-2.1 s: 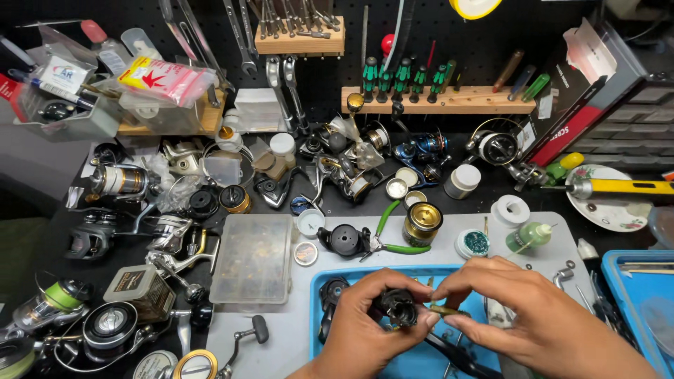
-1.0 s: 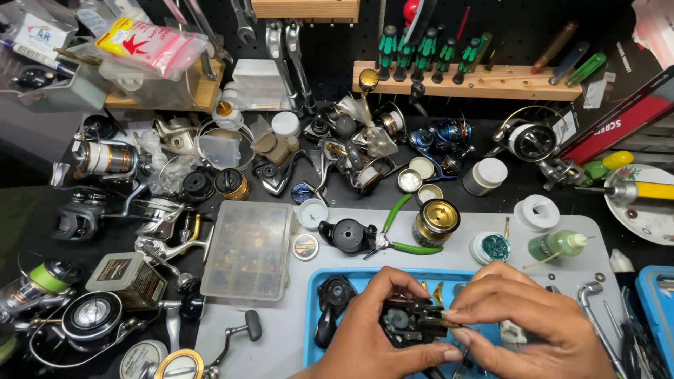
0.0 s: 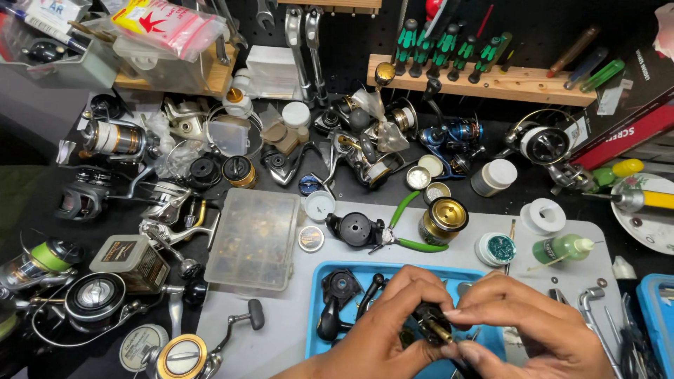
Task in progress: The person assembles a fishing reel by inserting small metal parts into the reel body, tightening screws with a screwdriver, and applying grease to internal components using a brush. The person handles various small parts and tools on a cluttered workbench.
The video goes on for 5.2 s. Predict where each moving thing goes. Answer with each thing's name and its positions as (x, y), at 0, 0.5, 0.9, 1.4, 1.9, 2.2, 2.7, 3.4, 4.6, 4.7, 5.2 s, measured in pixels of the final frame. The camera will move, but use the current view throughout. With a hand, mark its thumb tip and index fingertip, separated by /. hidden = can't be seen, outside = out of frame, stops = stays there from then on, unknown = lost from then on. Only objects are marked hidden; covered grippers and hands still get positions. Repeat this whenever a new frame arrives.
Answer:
black fishing reel body: (428, 324) (403, 289) (386, 278) (383, 280) (370, 276) (371, 278) (370, 274) (372, 274) (331, 272) (333, 269) (360, 257)
brass pinion gear: (441, 333) (398, 277) (379, 262) (376, 261) (361, 259) (364, 260) (366, 259) (369, 257) (319, 243) (322, 241) (345, 222)
small metal bearing ring: hidden hidden hidden hidden hidden hidden hidden hidden outside (429, 378) outside
left hand: (457, 343)/(452, 311) (423, 290)/(417, 270) (404, 272)/(396, 256) (402, 270)/(394, 257) (391, 266)/(383, 254) (392, 266)/(386, 257) (393, 265)/(387, 258) (395, 263)/(389, 258) (344, 246)/(338, 245) (347, 245)/(341, 246) (355, 241)/(360, 220)
right hand: (463, 339)/(448, 309) (509, 287)/(492, 268) (478, 332)/(470, 310) (491, 334)/(472, 316) (469, 331)/(462, 313) (452, 336)/(451, 322) (414, 348)/(419, 339) (415, 359)/(424, 343) outside outside outside

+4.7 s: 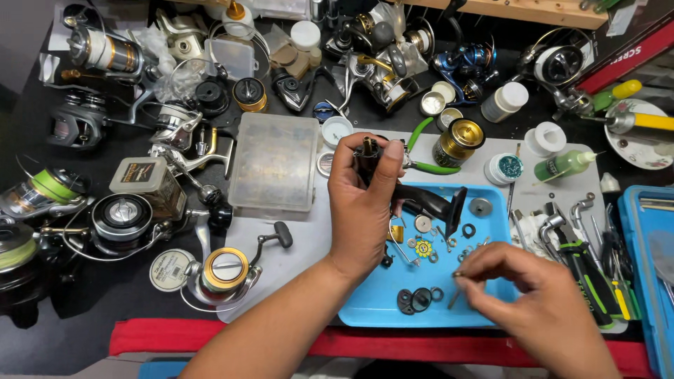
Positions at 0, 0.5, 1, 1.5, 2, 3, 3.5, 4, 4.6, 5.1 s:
black fishing reel body: (379, 174) (399, 165) (387, 154) (356, 137) (408, 178) (461, 259) (461, 260) (464, 267) (459, 270) (482, 264)
brass pinion gear: (368, 146) (385, 131) (359, 121) (316, 112) (396, 144) (475, 264) (473, 263) (479, 272) (480, 268) (480, 265)
small metal bearing ring: (457, 275) (480, 276) (468, 275) (462, 271) (489, 268) (483, 263) (484, 264) hidden hidden hidden
left hand: (396, 147)/(385, 151) (399, 146)/(395, 133) (366, 133)/(368, 131) (318, 129)/(343, 110) (384, 147)/(416, 152) (485, 279)/(478, 259) (483, 278)/(472, 258) (476, 282)/(472, 265) (463, 286)/(473, 273) (515, 266)/(497, 264)
right hand: (461, 287)/(467, 285) (487, 282)/(486, 277) (475, 282)/(471, 275) (467, 280)/(471, 267) (494, 272)/(491, 264) (491, 277)/(483, 268) (488, 279)/(489, 254) (491, 287)/(493, 272) (507, 296)/(499, 275) (563, 309)/(555, 287)

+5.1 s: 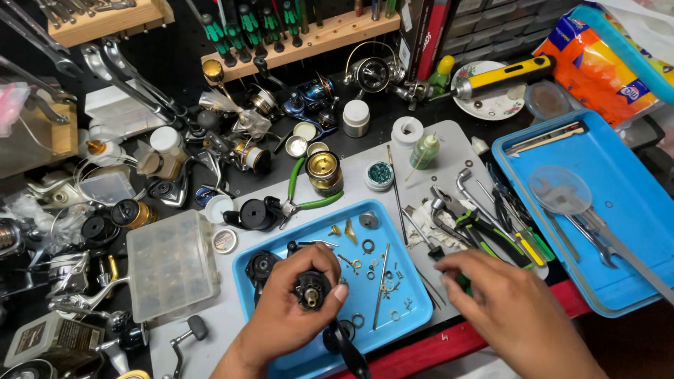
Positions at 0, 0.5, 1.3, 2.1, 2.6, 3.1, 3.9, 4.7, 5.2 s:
black fishing reel body: (314, 295) (322, 303) (312, 303) (307, 303) (308, 303) (306, 310) (312, 312) stops
brass pinion gear: (312, 297) (324, 310) (317, 310) (313, 309) (314, 311) (310, 318) (320, 325) stops
metal tweezers: (429, 286) (424, 295) (414, 312) (392, 324) (394, 322) (404, 313) (402, 317) (401, 316) (398, 325)
left hand: (347, 282)/(328, 289) (356, 301)/(336, 299) (344, 300)/(325, 297) (335, 298)/(321, 294) (339, 301)/(320, 296) (311, 337)/(329, 297) (327, 364)/(325, 299) (315, 369)/(329, 301) (311, 368)/(327, 300)
right hand: (446, 288)/(438, 268) (421, 278)/(429, 268) (410, 317)/(402, 313) (373, 317)/(374, 305) (388, 324)/(369, 313) (385, 316)/(370, 323) (401, 324)/(381, 320) (389, 311)/(406, 318) (386, 313)/(405, 337)

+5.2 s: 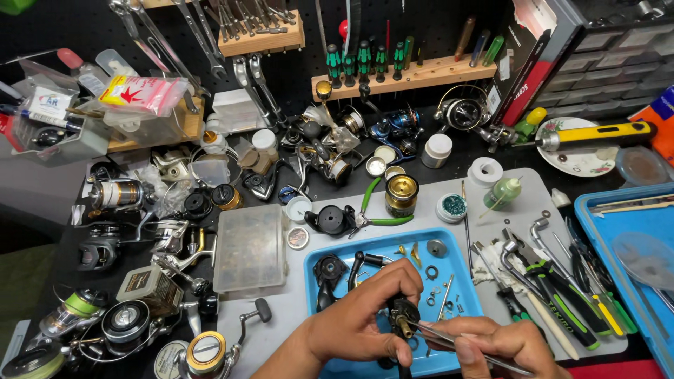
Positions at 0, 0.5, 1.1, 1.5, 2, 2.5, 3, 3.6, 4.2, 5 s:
black fishing reel body: (400, 316) (403, 317) (399, 309) (396, 302) (382, 262) (384, 245) (379, 242) (361, 230) (360, 233) (320, 224)
brass pinion gear: (404, 327) (404, 327) (397, 313) (399, 306) (375, 227) (368, 210) (367, 212) (346, 202) (344, 202) (297, 198)
metal tweezers: (472, 351) (456, 353) (493, 316) (493, 313) (483, 292) (471, 266) (471, 266) (471, 266) hidden hidden
left hand: (406, 360)/(412, 308) (406, 362)/(408, 308) (415, 341)/(391, 294) (416, 332)/(389, 283) (360, 234)/(381, 239) (366, 249)/(379, 216) (370, 253)/(371, 222) (352, 242)/(359, 206) (349, 246)/(358, 207) (285, 221)/(314, 195)
right hand: (465, 334)/(481, 363) (451, 343)/(459, 367) (496, 305)/(498, 330) (495, 314)/(494, 321) (464, 293)/(482, 232) (443, 213)/(434, 188) (431, 209)/(428, 207) (454, 220)/(451, 214) (430, 330)/(422, 328) (414, 323)/(414, 306)

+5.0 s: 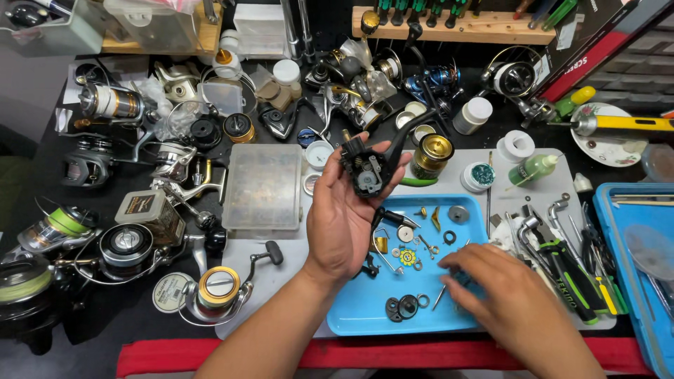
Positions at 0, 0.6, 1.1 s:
black fishing reel body: (369, 171) (323, 152) (362, 170)
brass pinion gear: (348, 138) (290, 124) (341, 136)
left hand: (333, 161)/(364, 138) (286, 156)/(306, 123) (331, 164)/(352, 139)
right hand: (442, 286)/(443, 270) (468, 245)/(470, 227) (459, 234)/(455, 218)

